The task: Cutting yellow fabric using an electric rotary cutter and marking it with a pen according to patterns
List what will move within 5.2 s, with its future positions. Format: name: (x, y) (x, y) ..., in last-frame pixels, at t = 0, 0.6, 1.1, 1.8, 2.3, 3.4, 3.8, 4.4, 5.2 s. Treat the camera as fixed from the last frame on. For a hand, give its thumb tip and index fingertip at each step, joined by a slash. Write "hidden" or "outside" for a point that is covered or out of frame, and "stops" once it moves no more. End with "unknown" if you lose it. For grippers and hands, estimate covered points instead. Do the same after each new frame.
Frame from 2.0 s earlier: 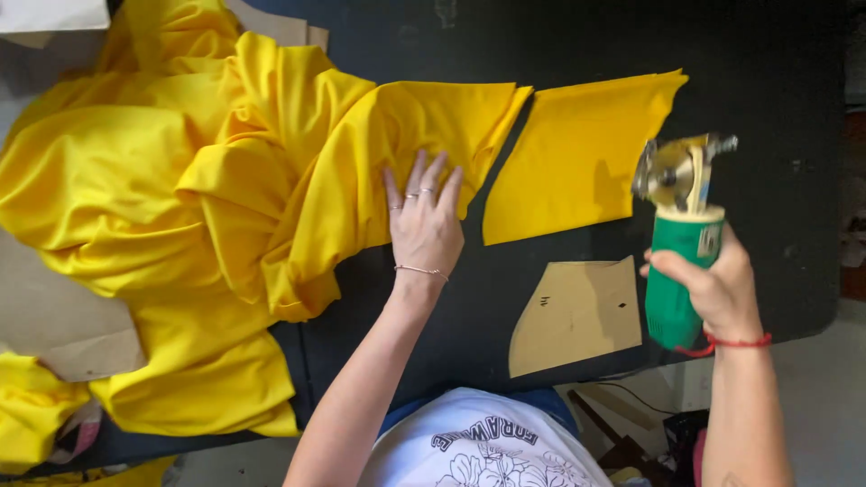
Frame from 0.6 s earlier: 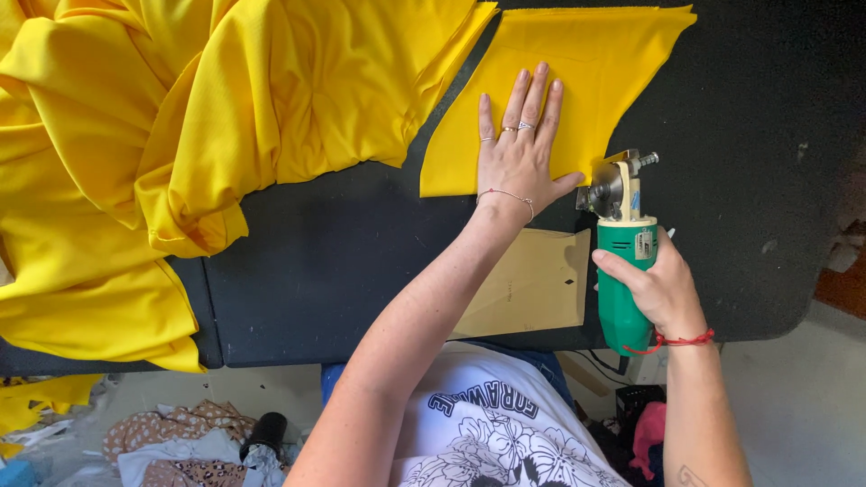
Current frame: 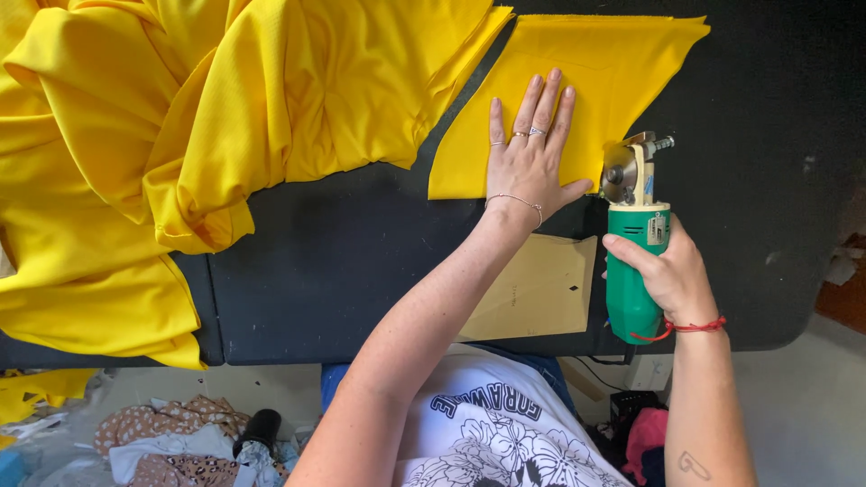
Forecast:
green electric rotary cutter: (637, 239) (643, 211) (647, 186) (655, 137) (715, 90) (686, 54) (677, 61) (642, 53) (585, 44)
left hand: (589, 182)/(571, 89) (589, 183)/(571, 89) (588, 183)/(571, 89) (590, 181)/(570, 86) (590, 181)/(569, 86) (587, 187)/(579, 105) stops
right hand: (611, 239)/(627, 223) (611, 211)/(626, 198) (615, 185)/(628, 174) (622, 140)/(635, 129) (707, 133)/(711, 81) (714, 89)/(680, 36) (697, 99)/(675, 39) (657, 97)/(648, 42) (601, 88)/(588, 29)

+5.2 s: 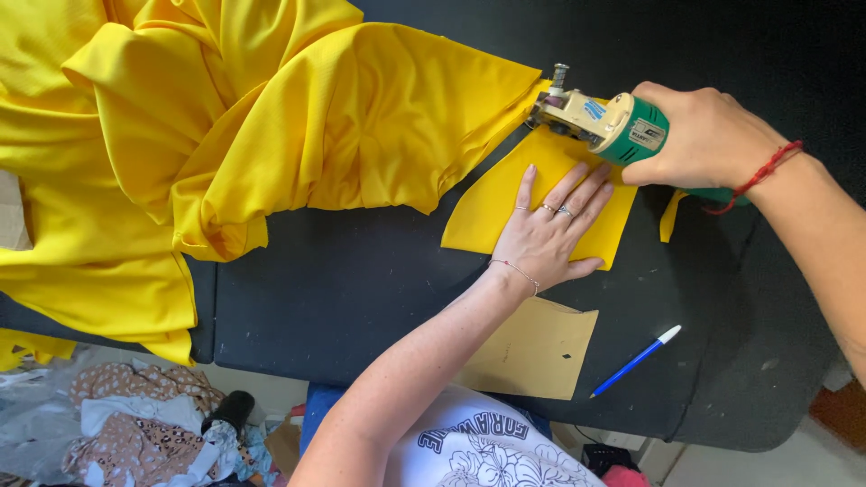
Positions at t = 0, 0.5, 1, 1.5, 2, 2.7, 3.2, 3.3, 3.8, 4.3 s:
green electric rotary cutter: (626, 130) (813, 304) (737, 374) (719, 358) hidden hidden hidden hidden hidden hidden
curved yellow fabric panel: (549, 196) (549, 196) (549, 196) (562, 189) (522, 223) outside outside outside outside outside
narrow yellow fabric scrap: (671, 214) (671, 214) (681, 156) (212, 459) outside hidden hidden hidden hidden hidden
left hand: (607, 264)/(612, 184) (616, 201)/(616, 164) (668, 173)/(649, 164) (169, 430)/(190, 427) outside outside outside outside outside outside
right hand: (634, 178)/(632, 118) (751, 320)/(833, 298) (694, 367)/(765, 391) (596, 210)/(615, 212) (574, 151)/(565, 150) (26, 328)/(52, 263) (38, 328)/(77, 272) (47, 331)/(94, 273) (21, 350)/(64, 292) outside

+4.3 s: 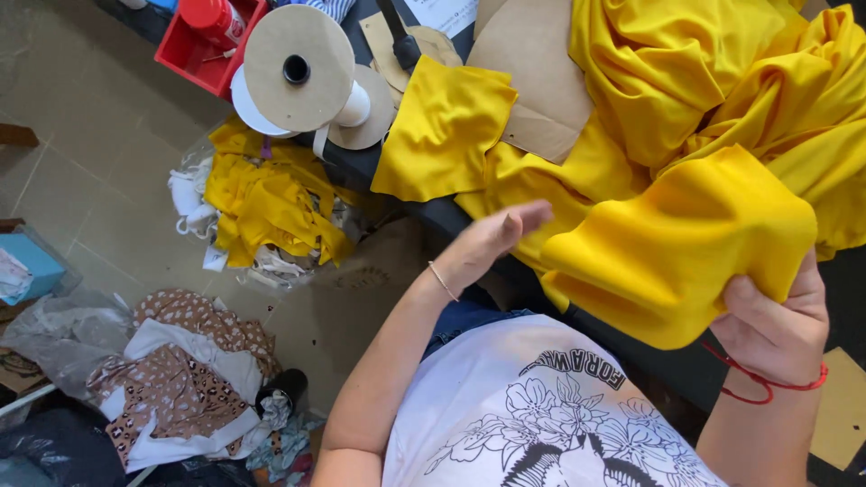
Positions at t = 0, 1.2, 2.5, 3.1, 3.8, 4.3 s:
curved yellow fabric panel: (683, 250) (599, 231) (579, 208) (569, 213) (539, 199) (468, 115)
left hand: (512, 217)/(547, 207) (545, 247)/(568, 199) (555, 243)/(581, 202) (564, 228)/(570, 207) (502, 194)/(520, 176) (409, 167)/(380, 121)
right hand: (736, 285)/(771, 217) (638, 259)/(645, 213) (593, 227)/(584, 213) (585, 233)/(577, 217) (602, 226)/(599, 224) (555, 120)/(554, 84)

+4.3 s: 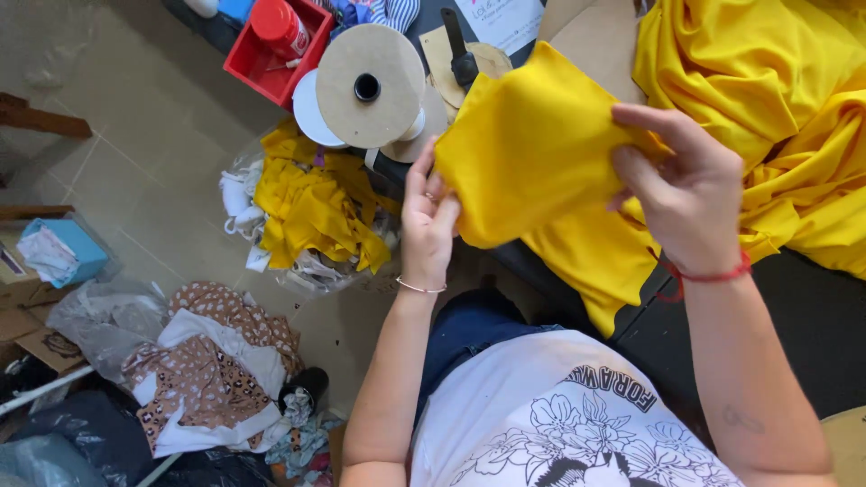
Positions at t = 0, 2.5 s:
large yellow fabric length: (771, 115) outside
curved yellow fabric panel: (534, 149) (580, 160)
left hand: (458, 189)/(432, 142) outside
right hand: (616, 151)/(617, 114) outside

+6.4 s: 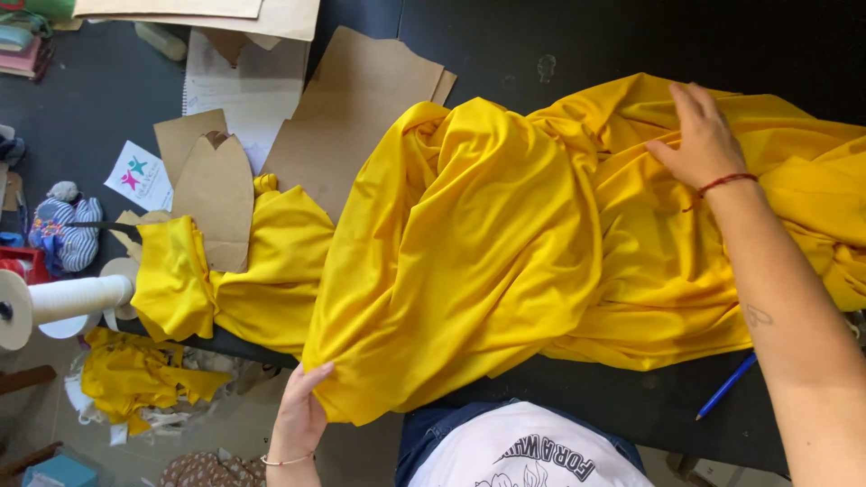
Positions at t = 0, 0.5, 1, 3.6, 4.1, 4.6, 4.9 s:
large yellow fabric length: (568, 230) (578, 224) (619, 156) (623, 209) (601, 212) (643, 117) (602, 125)
small curved tan paper pattern: (740, 202) (740, 202) (740, 202) (740, 202) (740, 202) (740, 202) (850, 234)
left hand: (330, 361)/(338, 333) (200, 229)/(205, 191) outside (336, 349)/(340, 321) (373, 316)/(377, 303) (533, 184)/(542, 152) (545, 294)/(564, 267)

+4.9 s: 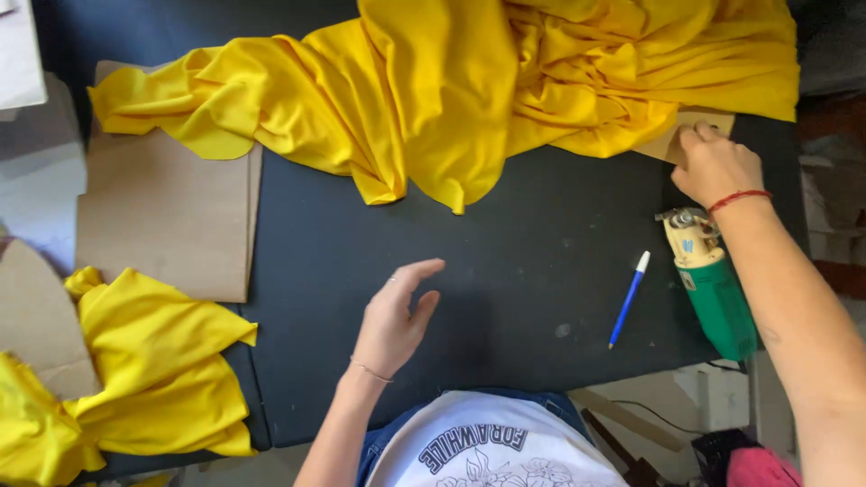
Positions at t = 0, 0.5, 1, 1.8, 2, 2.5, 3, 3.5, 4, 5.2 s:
large yellow fabric length: (474, 88) (474, 88) (474, 88) (474, 88) (474, 88) (474, 88) (502, 84) (475, 92) (470, 168) (447, 205)
small curved tan paper pattern: (687, 135) hidden hidden (332, 360) (306, 380) (16, 399) (17, 388) stops
large brown paper pattern sheets: (169, 216) (166, 218) (105, 290) (365, 288) (336, 295) outside outside stops
left hand: (434, 296)/(442, 264) (278, 269)/(249, 252) (84, 391)/(111, 358) (332, 420)/(300, 396) (297, 430)/(267, 411) (93, 390)/(13, 449) (386, 178)/(345, 170) (288, 188)/(285, 187) (253, 351)/(209, 334) (230, 356)/(209, 357)

